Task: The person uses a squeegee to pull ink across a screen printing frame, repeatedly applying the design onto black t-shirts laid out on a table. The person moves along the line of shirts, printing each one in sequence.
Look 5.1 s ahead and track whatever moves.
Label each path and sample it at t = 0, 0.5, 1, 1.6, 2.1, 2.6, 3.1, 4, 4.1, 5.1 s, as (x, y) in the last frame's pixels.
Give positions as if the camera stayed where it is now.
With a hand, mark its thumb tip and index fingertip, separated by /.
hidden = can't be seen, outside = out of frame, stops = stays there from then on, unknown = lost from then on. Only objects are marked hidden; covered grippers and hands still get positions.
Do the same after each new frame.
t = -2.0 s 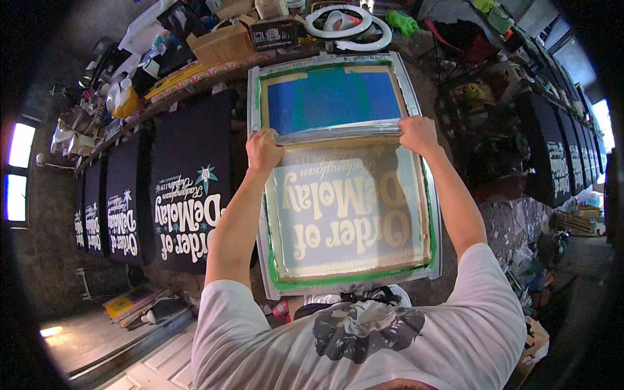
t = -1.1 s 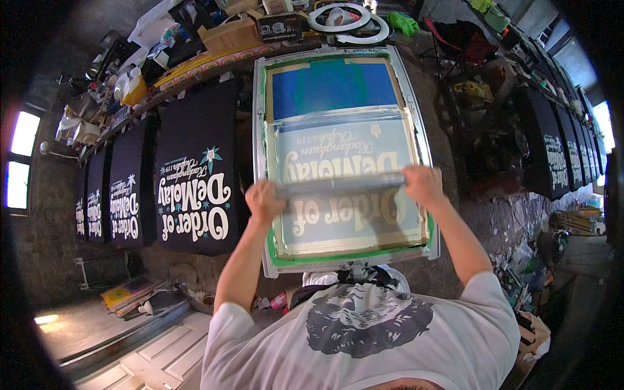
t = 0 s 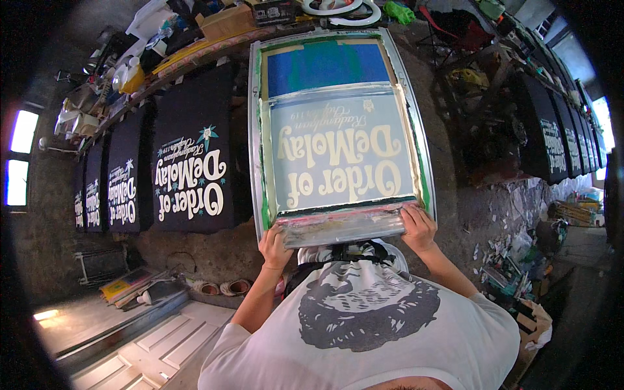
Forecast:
metal-handled squeegee: (343, 227) (344, 227) (350, 227) (351, 227) (354, 252) (373, 225) (443, 241) (491, 235) (488, 242) (495, 258)
aluminum screen printing frame: (338, 132) (338, 132) (337, 132) (337, 132) (341, 145) (399, 114) (493, 166) (526, 180) (524, 184) (523, 192)
left hand: (287, 240)/(284, 233) (284, 243)/(285, 233) (254, 207)/(260, 214) (254, 206)/(257, 218) (255, 228)/(261, 242) (284, 161)/(285, 177) (417, 157)/(412, 168) (478, 167)/(473, 172) (478, 174)/(471, 178) (471, 217)/(464, 223)
right hand: (407, 220)/(405, 211) (411, 222)/(406, 212) (432, 191)/(432, 189) (436, 189)/(433, 189) (440, 210)/(439, 207) (467, 219)/(467, 216) (504, 266)/(502, 264) (530, 260)/(529, 260) (530, 263)/(529, 262) (538, 266)/(537, 263)

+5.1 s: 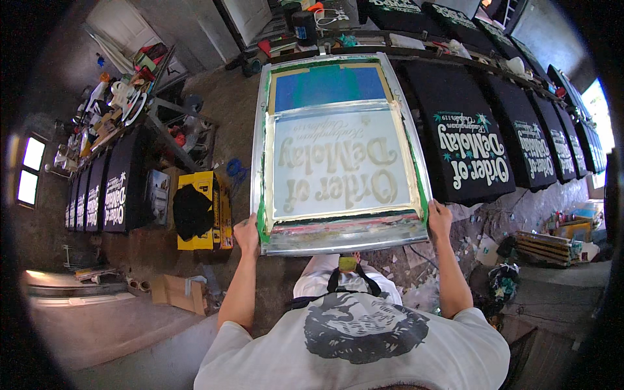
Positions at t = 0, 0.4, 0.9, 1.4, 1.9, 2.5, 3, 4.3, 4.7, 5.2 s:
metal-handled squeegee: (345, 236) (344, 239) (343, 240) (340, 240) (331, 157) (327, 115) (340, 234) (331, 116) (330, 131) (342, 218)
left hand: (253, 216)/(256, 225) (256, 215)/(255, 225) (260, 218)/(257, 224) (279, 252)/(281, 236) (277, 165)/(278, 156) (275, 124)/(274, 119) (284, 237)/(282, 231) (275, 124)/(276, 117) (275, 139)/(274, 136) (279, 223)/(278, 216)
right hand: (431, 201)/(432, 199) (430, 201)/(432, 198) (425, 203)/(425, 199) (404, 242)/(399, 225) (390, 151)/(384, 143) (385, 112)/(383, 110) (402, 224)/(400, 214) (387, 112)/(383, 106) (392, 129)/(386, 124) (407, 205)/(401, 198)

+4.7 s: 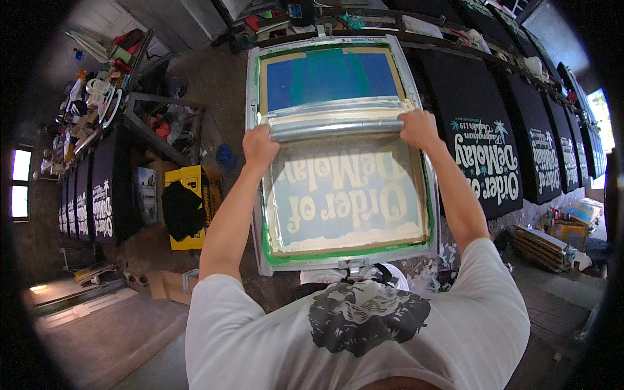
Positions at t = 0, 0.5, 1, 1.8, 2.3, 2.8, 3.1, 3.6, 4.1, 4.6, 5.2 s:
metal-handled squeegee: (335, 129) (347, 232) (336, 102) (344, 249) (348, 245) (351, 243) (350, 245) (361, 260) (447, 244) (477, 233) (484, 228)
aluminum screen printing frame: (339, 146) (339, 146) (339, 146) (339, 146) (339, 146) (341, 145) (339, 145) (345, 142) (433, 136) (460, 145) (463, 141)
left hand: (269, 139)/(268, 136) (279, 241)/(278, 236) (270, 111)/(270, 105) (284, 259)/(283, 256) (282, 258)/(285, 251) (258, 231)/(255, 227) (258, 229)/(258, 228) (258, 239)/(263, 239) (359, 221)/(360, 224) (414, 218)/(410, 224) (428, 211)/(416, 218)
right hand: (409, 131)/(402, 124) (420, 224)/(414, 215) (404, 103)/(397, 95) (412, 250)/(409, 239) (417, 248)/(413, 236) (441, 215)/(441, 207) (439, 210)/(436, 209) (450, 216)/(448, 214) (507, 208)/(504, 206) (523, 204)/(519, 204) (526, 198)/(522, 196)

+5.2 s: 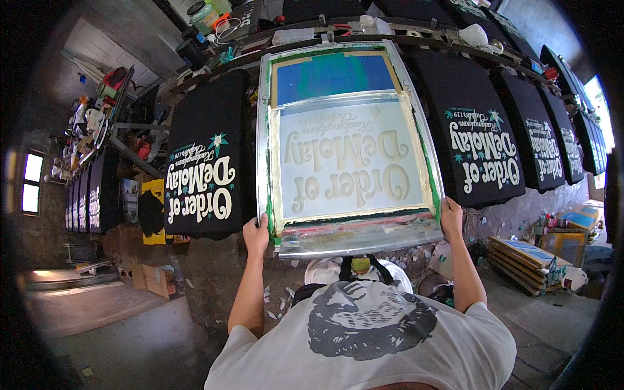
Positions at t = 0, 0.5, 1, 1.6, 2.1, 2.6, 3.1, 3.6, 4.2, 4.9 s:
metal-handled squeegee: (359, 236) (357, 234) (353, 220) (340, 104) (343, 150) (348, 185) (331, 102) (341, 187) (345, 118) (334, 112)
left hand: (265, 213)/(263, 220) (260, 221)/(257, 217) (294, 231)/(293, 216) (277, 113)/(280, 107) (282, 160)/(280, 155) (281, 193)/(281, 187) (273, 110)/(271, 106) (281, 213)/(278, 206) (282, 130)/(285, 122) (276, 123)/(275, 117)
right hand: (444, 199)/(442, 197) (437, 202)/(440, 192) (418, 215)/(414, 201) (402, 99)/(395, 92) (410, 147)/(406, 142) (417, 176)/(413, 170) (392, 95)/(384, 89) (402, 163)/(396, 157) (411, 113)/(402, 105) (394, 104)/(388, 98)

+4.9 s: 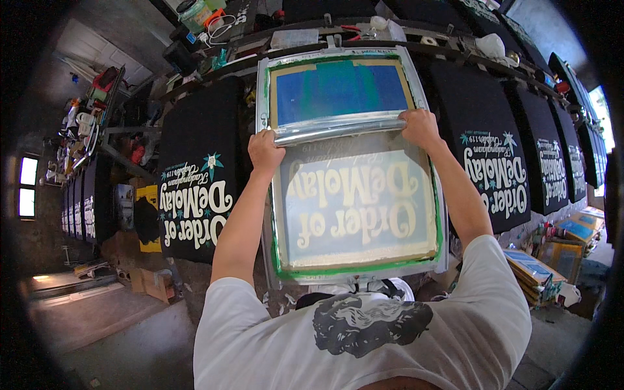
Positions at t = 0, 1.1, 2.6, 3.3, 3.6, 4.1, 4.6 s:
metal-handled squeegee: (340, 130) (357, 260) (369, 272) (479, 260) (490, 252) (493, 239) (491, 240)
aluminum screen printing frame: (348, 158) (348, 158) (355, 156) (465, 160) (474, 162) (473, 154) (471, 152)
left hand: (276, 144)/(275, 138) (288, 266)/(289, 263) (265, 242)/(267, 248) (402, 237)/(396, 242) (424, 233)/(417, 244) (432, 220)/(422, 233) (432, 221)/(424, 231)
right hand: (408, 127)/(401, 119) (427, 256)/(425, 247) (455, 230)/(455, 225) (528, 224)/(526, 221) (533, 221)/(530, 220) (534, 209)/(532, 205) (530, 208)/(528, 204)

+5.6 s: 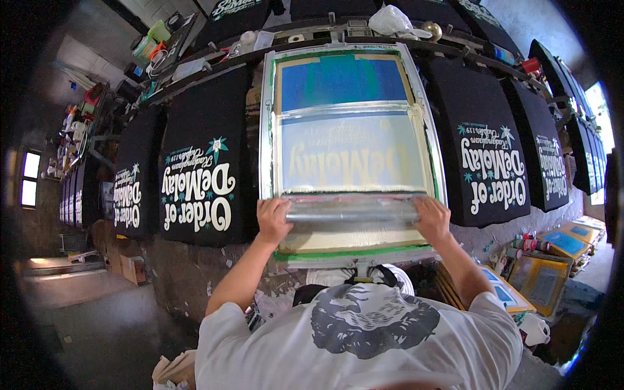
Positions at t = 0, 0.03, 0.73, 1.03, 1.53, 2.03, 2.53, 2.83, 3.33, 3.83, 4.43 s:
metal-handled squeegee: (352, 212) (351, 202) (340, 98) (346, 151) (354, 209) (354, 107) (361, 213) (352, 211) (339, 115) (352, 113) (357, 241)
left hand: (288, 217)/(289, 206) (287, 208)/(289, 197) (276, 108)/(276, 106) (279, 162)/(280, 156) (282, 217)/(282, 211) (290, 113)/(292, 108) (291, 213)/(293, 206) (280, 215)/(281, 210) (278, 121)/(280, 117) (289, 115)/(290, 109) (291, 245)/(290, 239)
right hand: (415, 221)/(416, 203) (414, 213)/(416, 194) (408, 102)/(403, 96) (418, 154)/(412, 145) (428, 204)/(422, 194) (419, 109)/(414, 101) (432, 221)/(429, 210) (428, 210)/(424, 199) (408, 116)/(401, 107) (419, 122)/(415, 114) (425, 239)/(424, 226)

